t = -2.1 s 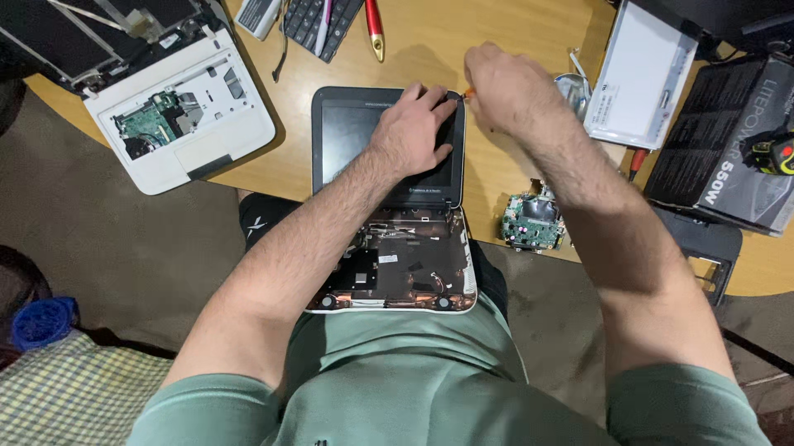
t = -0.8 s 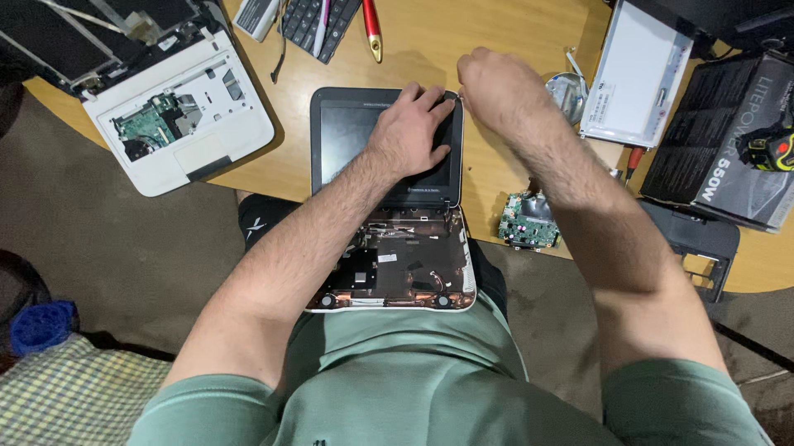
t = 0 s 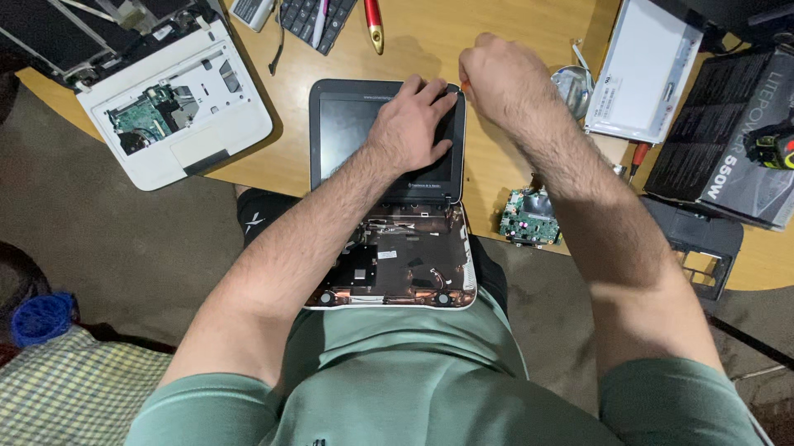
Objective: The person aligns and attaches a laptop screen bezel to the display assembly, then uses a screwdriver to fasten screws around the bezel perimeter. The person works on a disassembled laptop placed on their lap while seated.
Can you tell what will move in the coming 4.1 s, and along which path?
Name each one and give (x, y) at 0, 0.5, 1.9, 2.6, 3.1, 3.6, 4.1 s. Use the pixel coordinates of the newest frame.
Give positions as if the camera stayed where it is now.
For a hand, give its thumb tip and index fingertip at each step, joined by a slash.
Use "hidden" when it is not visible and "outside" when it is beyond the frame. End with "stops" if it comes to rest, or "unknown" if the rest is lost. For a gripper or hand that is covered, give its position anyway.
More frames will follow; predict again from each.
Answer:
orange-handled screwdriver: (466, 85) (466, 87) (468, 87) hidden hidden (516, 156) (580, 174)
left hand: (451, 145)/(453, 93) (450, 144)/(451, 94) (450, 145)/(452, 94) (450, 146)/(452, 95) (449, 147)/(451, 96) (451, 141)/(455, 93) (373, 125)/(371, 90)
right hand: (471, 82)/(471, 84) (468, 76)/(486, 74) (475, 86)/(473, 83) (461, 93)/(470, 69) (462, 83)/(470, 78) (502, 149)/(508, 149) (570, 173)/(575, 163)

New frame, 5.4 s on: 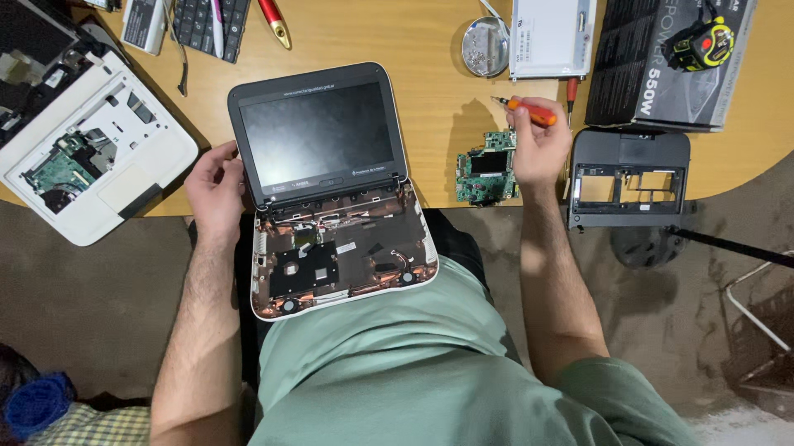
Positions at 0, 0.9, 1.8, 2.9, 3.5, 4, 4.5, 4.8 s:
open gutted laptop with dark screen bezel: (333, 198) (338, 196) (344, 195) (343, 191) (344, 190) (340, 191) (344, 192) (349, 191)
orange-handled screwdriver: (527, 110) (285, 48) (262, 50) (229, 65) hidden hidden (240, 75) hidden
left hand: (235, 161)/(235, 143) (235, 113)/(230, 87) (245, 108)/(245, 107) (252, 112)/(245, 89) (248, 115)/(249, 91) (245, 111)/(243, 97) (251, 110)/(249, 97) (254, 111)/(252, 95)
right hand: (521, 109)/(524, 98) (264, 65)/(274, 50) (249, 59)/(260, 54) (237, 64)/(227, 61) (232, 63)/(231, 61) (233, 73)/(239, 48) (239, 63)/(228, 50) (237, 77)/(245, 52)

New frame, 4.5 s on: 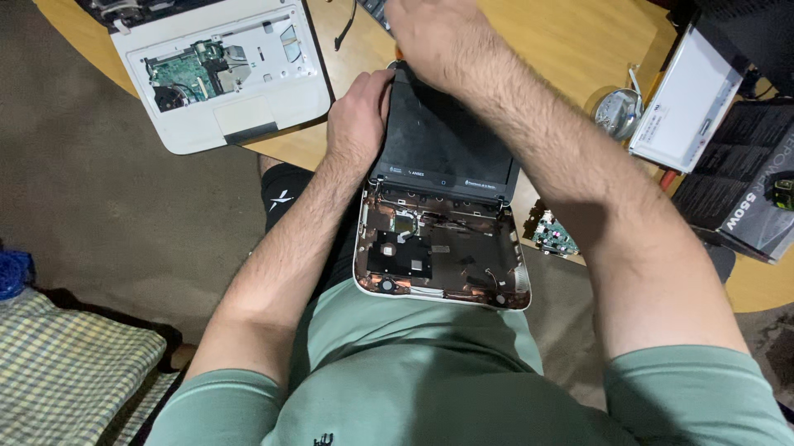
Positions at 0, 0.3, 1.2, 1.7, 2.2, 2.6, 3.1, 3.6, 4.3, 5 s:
right hand: (406, 40)/(403, 25) (399, 53)/(415, 33) (408, 56)/(411, 43) (405, 49)/(419, 33) (413, 47)/(411, 37) (410, 45)/(405, 35) (399, 50)/(412, 39) (410, 49)/(411, 42) (394, 45)/(412, 35) (405, 52)/(417, 46)

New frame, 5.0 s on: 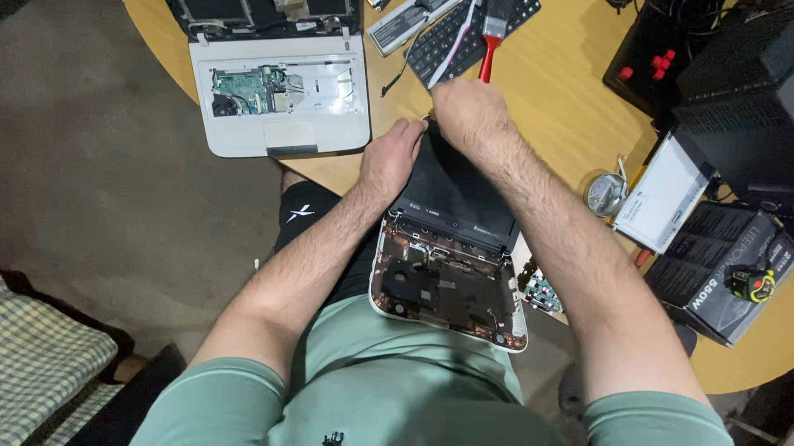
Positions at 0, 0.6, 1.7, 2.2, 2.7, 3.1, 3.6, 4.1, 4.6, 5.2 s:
open gutted laptop with dark screen bezel: (450, 235) (451, 235) (453, 251) (447, 235) (434, 230) (430, 223) (475, 238) (463, 230) stops
orange-handled screwdriver: hidden hidden (446, 141) (615, 304) (613, 283) (614, 273) (570, 268) (541, 258) stops
left hand: (422, 137)/(423, 129) (422, 138)/(423, 129) (409, 164)/(415, 144) (381, 210)/(386, 190) (383, 204)/(383, 183) (383, 195)/(386, 172) (481, 260)/(490, 244) (483, 265)/(493, 245) (487, 269)/(494, 245) (489, 269)/(495, 247)
right hand: (439, 111)/(450, 107) (443, 106)/(450, 110) (455, 144)/(455, 136) (612, 291)/(603, 295) (606, 273)/(616, 277) (610, 266)/(619, 270) (569, 265)/(586, 262) (532, 253)/(551, 255) (528, 253)/(547, 256) (525, 256)/(547, 258)

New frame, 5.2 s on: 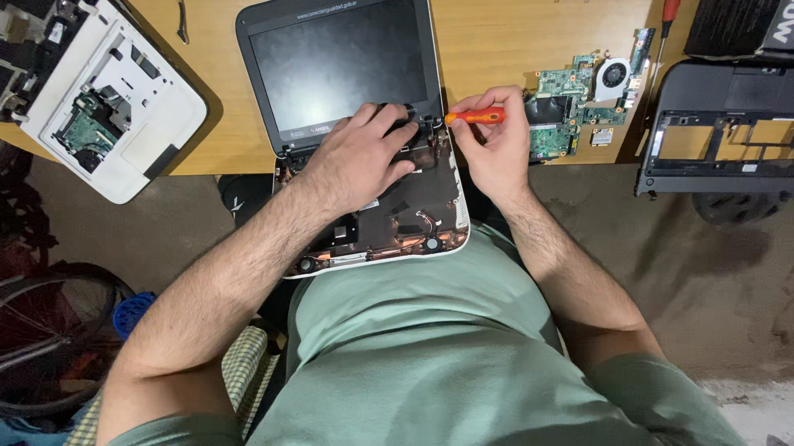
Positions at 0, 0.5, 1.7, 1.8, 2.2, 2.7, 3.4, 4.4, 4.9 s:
orange-handled screwdriver: (471, 118) (476, 119) (455, 124) (455, 124) (438, 124) (426, 124) (408, 126) (413, 125) (421, 123)
left hand: (409, 165)/(411, 131) (418, 159)/(420, 124) (409, 157)/(414, 131) (410, 158)/(415, 131) (410, 156)/(415, 131) (414, 162)/(414, 135) (273, 149)/(261, 126) (281, 143)/(270, 113) (281, 143)/(270, 113)
right hand: (454, 119)/(480, 107) (458, 120)/(484, 109) (447, 125)/(457, 120) (446, 125)/(455, 120) (439, 125)/(439, 122) (436, 120)/(435, 124) (420, 114)/(430, 125) (403, 116)/(439, 122) (421, 113)/(445, 126)

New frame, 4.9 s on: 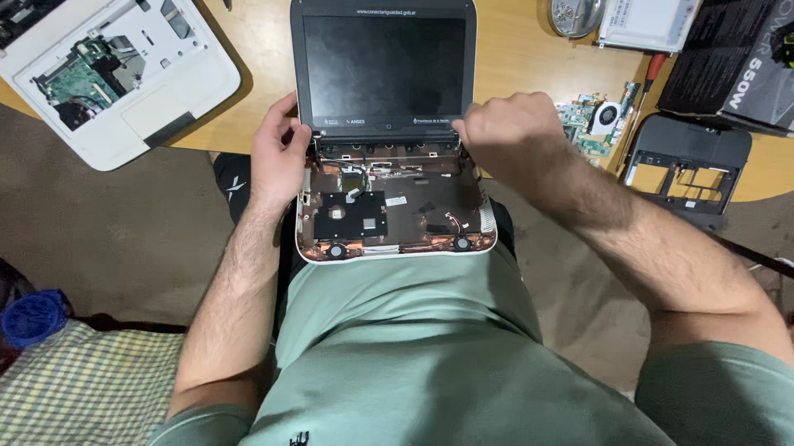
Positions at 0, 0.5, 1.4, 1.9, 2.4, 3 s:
right hand: (468, 118)/(489, 132) (471, 123)/(485, 117) (469, 129)/(480, 125) (465, 132)/(476, 121) (461, 122)/(473, 131) (467, 117)/(479, 129)

